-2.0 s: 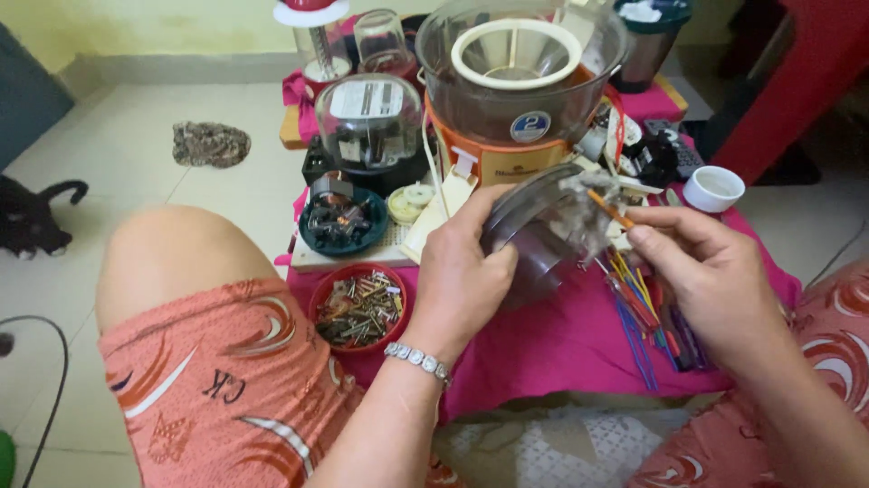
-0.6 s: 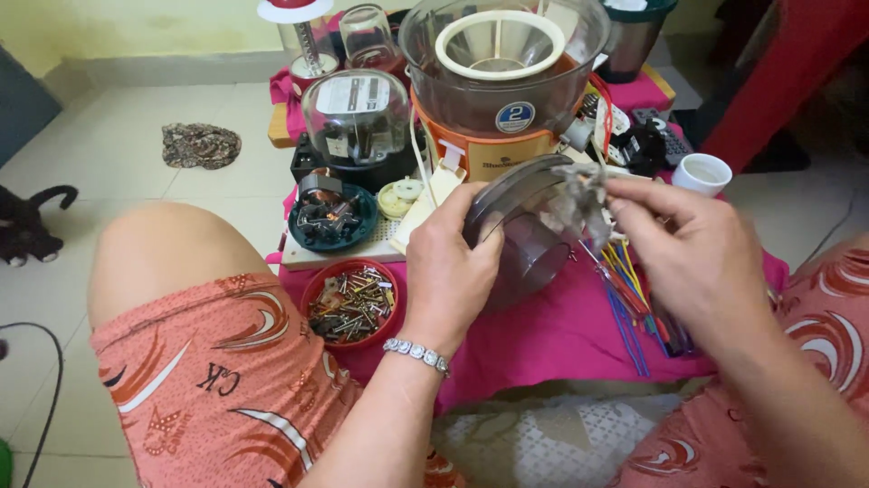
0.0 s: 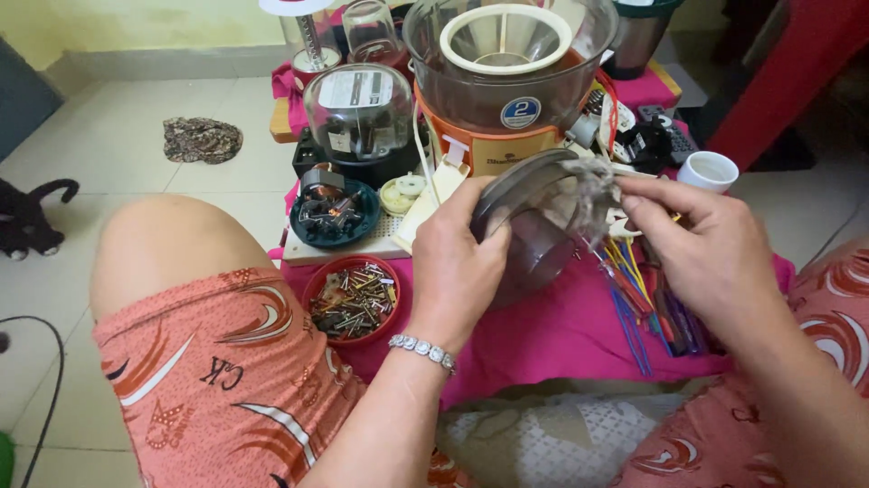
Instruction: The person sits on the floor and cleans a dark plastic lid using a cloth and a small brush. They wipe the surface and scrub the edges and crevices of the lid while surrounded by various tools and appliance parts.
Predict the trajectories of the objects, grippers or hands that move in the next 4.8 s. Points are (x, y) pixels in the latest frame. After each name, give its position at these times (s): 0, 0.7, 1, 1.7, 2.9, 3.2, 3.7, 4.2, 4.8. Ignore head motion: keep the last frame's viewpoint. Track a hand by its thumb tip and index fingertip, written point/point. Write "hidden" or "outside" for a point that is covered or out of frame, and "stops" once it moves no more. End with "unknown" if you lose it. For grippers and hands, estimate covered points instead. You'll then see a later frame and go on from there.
dark translucent plastic lid: (530, 224) (532, 219) (533, 225) (537, 208) (540, 208) (531, 203) stops
gray cleaning rag: (587, 198) (541, 206) (584, 196) (557, 220) (566, 209) (559, 203) (564, 202) (555, 211) (566, 199)
thin orange-handled brush tool: (625, 195) hidden hidden (579, 243) (591, 224) (603, 225) (616, 214) (590, 216) (590, 209)
left hand: (500, 224)/(500, 185) (492, 233)/(500, 187) (504, 225)/(504, 189) (525, 235)/(523, 192) (522, 238)/(520, 192) (508, 233)/(508, 189) (509, 232)/(506, 189) (512, 234)/(509, 189) (523, 233)/(515, 191)
right hand: (637, 208)/(627, 188) (574, 249)/(560, 219) (635, 207)/(625, 187) (603, 248)/(573, 230) (613, 232)/(592, 215) (617, 245)/(605, 214) (645, 238)/(625, 214) (619, 237)/(599, 218) (613, 232)/(603, 211)

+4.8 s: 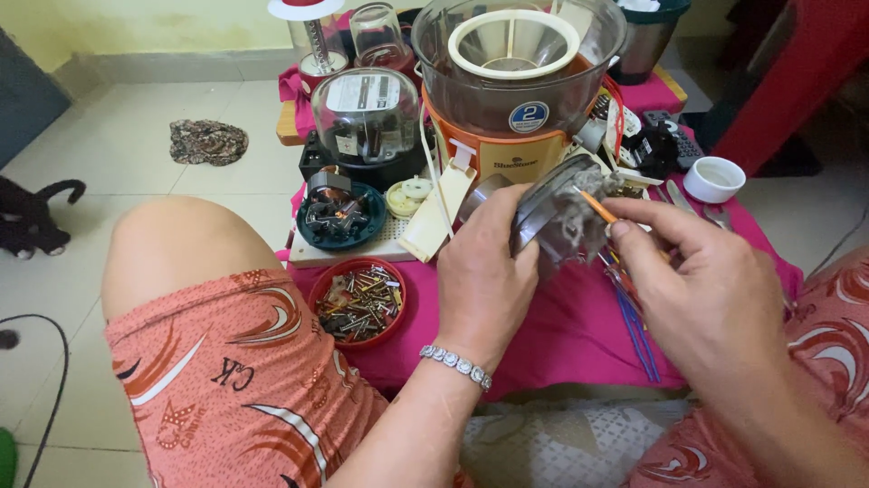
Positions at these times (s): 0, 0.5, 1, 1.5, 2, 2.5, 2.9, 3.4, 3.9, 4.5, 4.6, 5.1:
gray cleaning rag: (581, 203) (572, 214) (550, 212) (593, 198) (559, 212) (596, 193) (530, 224) (546, 208) (594, 194) (616, 173) (611, 174) (545, 204)
thin orange-handled brush tool: (606, 214) (609, 211) (564, 231) (621, 202) (581, 207) (621, 197) (549, 236) (557, 232) (619, 199) (638, 183) (632, 189) (568, 219)
left hand: (537, 237)/(530, 195) (524, 238)/(524, 192) (517, 236)/(513, 191) (515, 234)/(513, 187) (509, 231)/(507, 189) (510, 231)/(510, 186) (521, 235)/(511, 189) (505, 238)/(506, 186) (510, 225)/(500, 186) (533, 215)/(525, 181) (530, 223)/(525, 191) (512, 232)/(510, 194)
right hand: (629, 237)/(618, 216) (626, 233)/(615, 203) (585, 260)/(569, 230) (637, 210)/(624, 197) (600, 232)/(589, 201) (636, 209)/(623, 195) (575, 269)/(561, 236) (580, 255)/(566, 229) (632, 207)/(617, 201) (660, 198)/(644, 182) (651, 203)/(638, 189) (589, 241)/(576, 215)

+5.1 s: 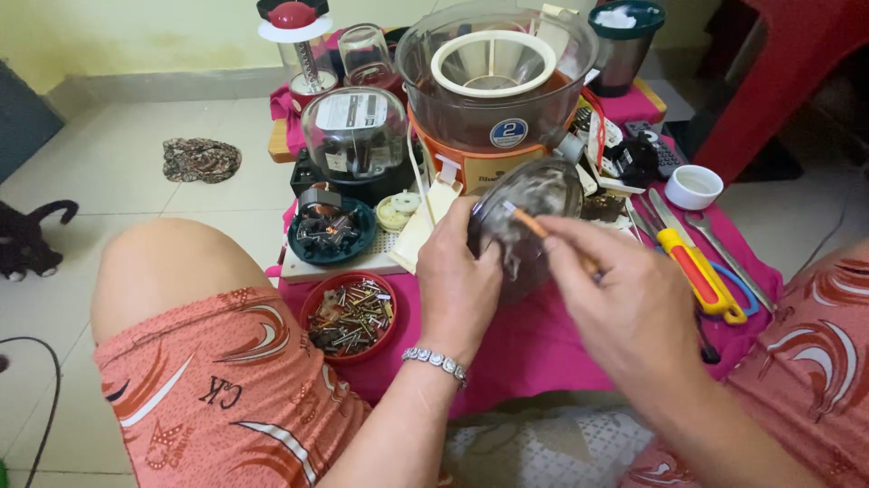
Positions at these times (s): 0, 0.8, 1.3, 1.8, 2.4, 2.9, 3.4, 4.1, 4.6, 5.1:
gray cleaning rag: (517, 217) (516, 219) (579, 199) (529, 239) (534, 236) (548, 225) (554, 214) (558, 204) (536, 197) (547, 204)
thin orange-handled brush tool: (539, 230) (519, 253) (602, 199) (532, 268) (552, 246) (565, 258) (593, 231) (577, 200) (568, 225) (601, 198)
left hand: (489, 244)/(486, 208) (492, 250)/(489, 213) (493, 236)/(483, 212) (519, 253)/(508, 218) (496, 250)/(499, 216) (499, 242)/(494, 216) (494, 237)/(488, 211) (501, 241)/(497, 210) (527, 225)/(501, 200) (519, 228)/(523, 188)
right hand: (559, 251)/(547, 226) (541, 273)/(521, 254) (621, 210)/(608, 201) (554, 296)/(539, 264) (577, 279)/(566, 246) (588, 286)/(575, 258) (609, 254)/(601, 226) (605, 224)/(595, 200) (589, 249)/(571, 219) (588, 223)/(591, 194)

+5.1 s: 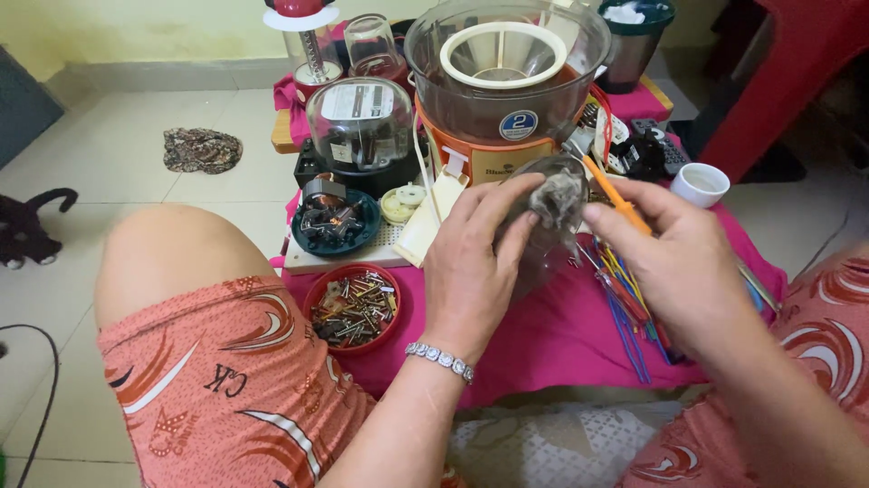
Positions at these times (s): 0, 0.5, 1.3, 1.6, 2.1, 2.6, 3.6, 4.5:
gray cleaning rag: (557, 199) (599, 211) (594, 211) (587, 211) (583, 215) (578, 224) (569, 206) (568, 207)
thin orange-handled brush tool: (612, 194) (634, 166) (615, 157) (617, 153) (595, 159) (592, 149) (611, 212) (607, 213)
left hand: (529, 222)/(535, 181) (539, 225)/(541, 183) (535, 226)/(544, 194) (540, 228)/(544, 192) (543, 231)/(548, 193) (543, 235)/(556, 183) stops
right hand: (599, 219)/(602, 189) (632, 189)/(635, 215) (615, 174)/(625, 194) (605, 176)/(593, 188) (591, 187)/(582, 156) (580, 175)/(577, 154) (637, 236)/(620, 207) (639, 240)/(621, 209)

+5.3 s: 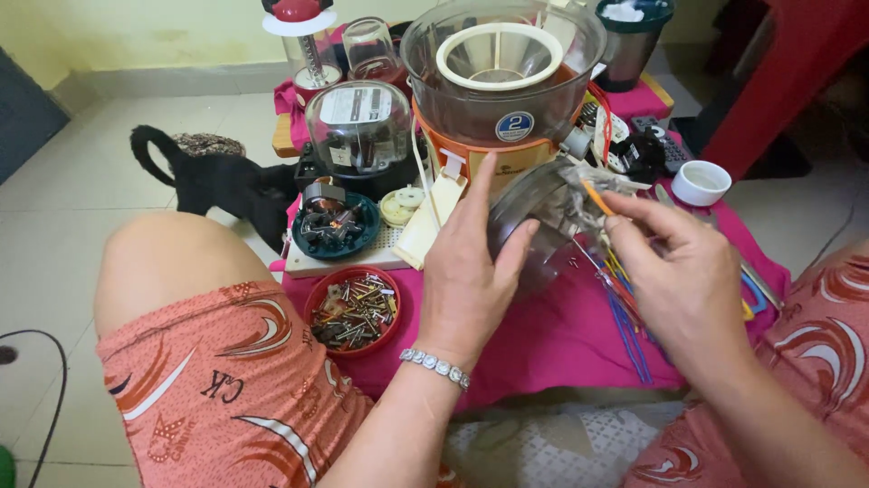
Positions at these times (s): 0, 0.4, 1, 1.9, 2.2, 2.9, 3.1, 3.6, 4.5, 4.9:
dark translucent plastic lid: (532, 226) (520, 228) (525, 232) (522, 237) (517, 225) (515, 227) (515, 228) (517, 233) stops
gray cleaning rag: (581, 199) (565, 190) (577, 201) (571, 200) (574, 212) (578, 204) (573, 212) (546, 199) (545, 201) (547, 206)
thin orange-handled brush tool: (604, 206) (616, 197) (604, 195) (594, 206) (603, 222) (602, 214) (601, 215) (565, 209) (577, 211) (572, 210)
left hand: (529, 232)/(489, 155) (507, 220)/(479, 176) (512, 228)/(493, 182) (515, 234)/(492, 190) (502, 226)/(476, 186) (503, 229)/(475, 188) (500, 227)/(472, 188) (506, 231)/(483, 187) (507, 221)/(484, 196) (513, 223)/(487, 204)
right hand: (619, 230)/(609, 204) (641, 222)/(632, 192) (630, 206)/(610, 195) (614, 223)/(596, 199) (617, 228)/(600, 215) (612, 221)/(600, 207) (613, 221)/(596, 209) (585, 231)/(572, 201) (607, 235)/(587, 209) (608, 230)/(587, 211)

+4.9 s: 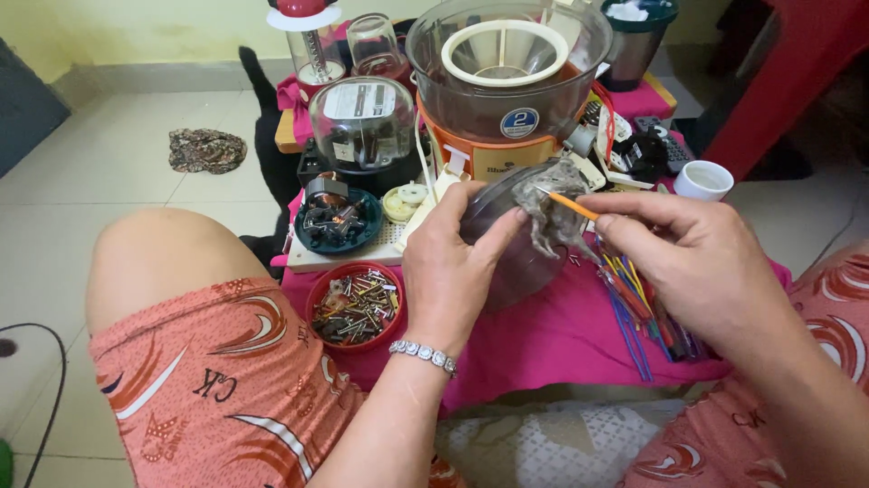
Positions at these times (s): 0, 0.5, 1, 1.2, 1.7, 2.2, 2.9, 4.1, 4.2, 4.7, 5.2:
gray cleaning rag: (551, 203) (553, 207) (543, 203) (560, 206) (566, 205) (562, 208) (526, 200) (579, 181) (580, 187) (517, 206) (528, 201)
thin orange-handled brush tool: (577, 207) (595, 202) (571, 215) (601, 196) (601, 201) (600, 201) (547, 228) (615, 191) (616, 196) (554, 238) (541, 236)
left hand: (517, 220)/(491, 200) (516, 221)/(492, 200) (515, 226)/(492, 196) (523, 221)/(494, 201) (516, 217)/(487, 202) (514, 222)/(486, 201) (523, 223)/(489, 199) (518, 219)/(488, 191) (519, 226)/(492, 198) (496, 202)/(480, 188) (504, 205)/(492, 193)
right hand: (613, 228)/(592, 209) (628, 225)/(606, 201) (607, 238)/(579, 214) (630, 214)/(615, 196) (622, 224)/(612, 203) (625, 219)/(614, 202) (565, 252)/(550, 221) (627, 207)/(618, 185) (625, 210)/(619, 189) (559, 253)/(543, 222) (550, 259)/(521, 206)

